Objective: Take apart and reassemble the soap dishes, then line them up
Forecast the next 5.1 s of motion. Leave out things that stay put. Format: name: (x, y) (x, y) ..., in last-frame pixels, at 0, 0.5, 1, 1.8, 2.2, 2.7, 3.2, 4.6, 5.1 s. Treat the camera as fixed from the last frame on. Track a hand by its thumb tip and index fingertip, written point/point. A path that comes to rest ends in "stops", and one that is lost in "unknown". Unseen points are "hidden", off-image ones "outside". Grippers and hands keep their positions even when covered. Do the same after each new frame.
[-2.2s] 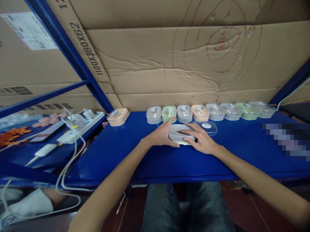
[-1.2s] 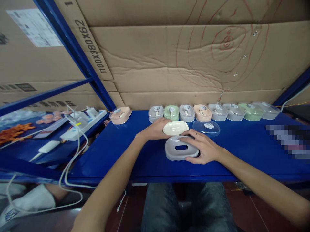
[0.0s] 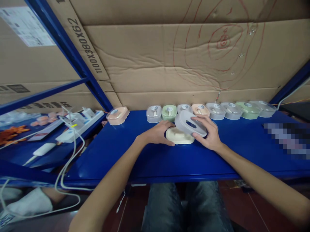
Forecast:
gray soap dish shell: (190, 124) (182, 131) (181, 133) stops
cream soap dish insert: (179, 135) (179, 142) (179, 142) (180, 136) stops
clear soap dish lid with sticker: (207, 127) (207, 127) (207, 127) (207, 127) (207, 127) (207, 127) (207, 127) (199, 126) (199, 127)
right hand: (191, 134)/(191, 120) (184, 141)/(183, 128) (184, 143)/(180, 131) (183, 144)/(180, 133) (183, 144)/(180, 134) (183, 144)/(180, 134) (183, 144)/(180, 135) (196, 129)/(198, 121) (197, 133)/(197, 121)

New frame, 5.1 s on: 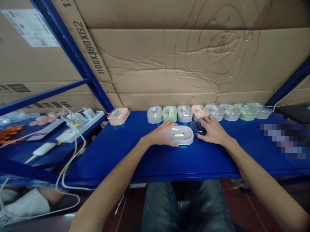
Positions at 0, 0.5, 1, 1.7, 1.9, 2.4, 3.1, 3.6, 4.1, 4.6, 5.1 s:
gray soap dish shell: (180, 135) (179, 135) (184, 136) (187, 137) (187, 137) (186, 137) (187, 137) (164, 146) (135, 132) (141, 117) (142, 115)
cream soap dish insert: (179, 135) (179, 135) (183, 137) (188, 137) (187, 138) (187, 137) (187, 137) (162, 147) (133, 133) hidden hidden
clear soap dish lid with sticker: (198, 127) (199, 126) (192, 128) (188, 134) (188, 134) (187, 135) (188, 135) (164, 144) (135, 130) (141, 115) (142, 113)
left hand: (179, 147)/(180, 128) (176, 149)/(177, 126) (178, 149)/(178, 131) (183, 149)/(183, 130) (183, 149)/(183, 131) (183, 149)/(182, 131) (185, 148)/(186, 126) (160, 158)/(164, 137) (133, 140)/(127, 126) (142, 123)/(138, 114) (142, 120)/(141, 110)
right hand: (196, 134)/(196, 122) (197, 132)/(196, 121) (190, 136)/(186, 121) (185, 144)/(181, 127) (185, 144)/(180, 128) (184, 144)/(180, 129) (189, 136)/(185, 123) (195, 121)/(187, 123) (193, 122)/(186, 125) (192, 123)/(186, 124) (191, 123)/(186, 123)

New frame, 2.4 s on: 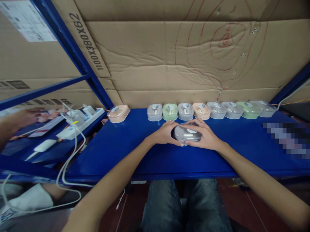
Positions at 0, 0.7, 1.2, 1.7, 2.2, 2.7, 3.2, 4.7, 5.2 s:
gray soap dish shell: (187, 135) (188, 135) (164, 144) (134, 129) (141, 115) (142, 113) stops
cream soap dish insert: (188, 135) (187, 135) (162, 145) (132, 130) hidden hidden hidden hidden hidden
clear soap dish lid with sticker: (187, 133) (188, 133) (164, 142) (135, 128) (141, 113) (142, 111) stops
peach soap dish shell: (119, 114) (119, 114) (119, 114) (119, 114) (119, 114) (119, 114) hidden (189, 135) (187, 134)
clear soap dish lid with sticker: (118, 111) (118, 111) (118, 111) (118, 111) (118, 111) (118, 111) hidden (188, 133) (186, 131)
left hand: (184, 147)/(183, 129) (185, 146)/(187, 124) (160, 156)/(164, 135) (133, 138)/(127, 123) (142, 121)/(138, 111) (142, 118)/(141, 107) unknown
right hand: (184, 143)/(180, 127) (190, 134)/(186, 121) (196, 119)/(188, 121) (194, 120)/(187, 123) (193, 121)/(186, 122) (192, 121)/(187, 121) (192, 121)/(187, 122) (185, 145)/(183, 121) (185, 144)/(182, 123)

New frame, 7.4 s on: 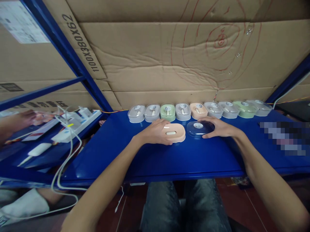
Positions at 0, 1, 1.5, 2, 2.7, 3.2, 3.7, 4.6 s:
peach soap dish shell: (173, 133) (175, 134) (177, 134) (177, 134) (177, 133) (177, 131) (198, 115) (231, 130)
cream soap dish insert: (171, 133) (172, 134) (174, 135) (174, 135) (174, 134) (178, 141) (176, 133) (176, 133)
left hand: (172, 145)/(173, 127) (175, 145)/(176, 128) (176, 146)/(178, 130) (176, 146)/(176, 130) (175, 146)/(175, 121) (176, 145)/(174, 117) (176, 147)/(174, 126) (175, 146)/(175, 126)
right hand: (202, 137)/(196, 122) (190, 132)/(190, 115) (180, 144)/(173, 132) (180, 144)/(173, 133) (181, 141)/(173, 132) (182, 138)/(174, 128) (206, 123)/(198, 114) (237, 139)/(233, 124)

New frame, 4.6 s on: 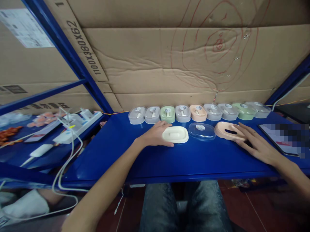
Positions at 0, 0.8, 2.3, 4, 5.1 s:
peach soap dish shell: (230, 132) (232, 132) (176, 123) (178, 130) (173, 126)
cream soap dish insert: (175, 135) (175, 134) (175, 132) (178, 130) (172, 125)
left hand: (174, 148)/(175, 127) (172, 147)/(173, 132) (173, 135)/(172, 117) (171, 128)/(174, 126) (166, 126)/(171, 121)
right hand: (237, 141)/(233, 125) (234, 141)/(240, 121) (180, 133)/(180, 114) (183, 126)/(181, 122) (194, 135)/(191, 124)

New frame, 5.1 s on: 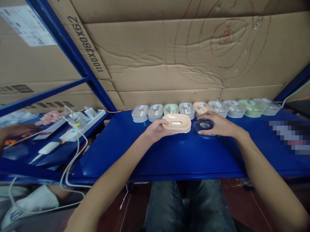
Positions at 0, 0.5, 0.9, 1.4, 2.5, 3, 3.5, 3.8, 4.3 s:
peach soap dish shell: (176, 124) (176, 125) (180, 128) (183, 131) (181, 126) (181, 126) (180, 130) (179, 132) (148, 137)
cream soap dish insert: (176, 123) (176, 125) (180, 127) (184, 130) (181, 125) (180, 125) (179, 130) (179, 131) (148, 136)
clear soap dish lid with sticker: (205, 127) (202, 125) (198, 116) (185, 127) (181, 123) (181, 123) (179, 128) (179, 130) (147, 135)
left hand: (170, 124)/(175, 119) (171, 121)/(176, 119) (169, 116)/(180, 121) (171, 117)/(183, 123) (176, 119)/(181, 117) (175, 118)/(181, 117) (175, 130)/(174, 126) (174, 133)/(175, 130) (143, 138)/(137, 145)
right hand: (198, 133)/(195, 122) (200, 132)/(195, 120) (192, 125)/(188, 110) (182, 134)/(177, 122) (190, 117)/(187, 112) (190, 117)/(185, 120) (186, 121)/(183, 123) (186, 123)/(181, 123) (186, 123)/(184, 125)

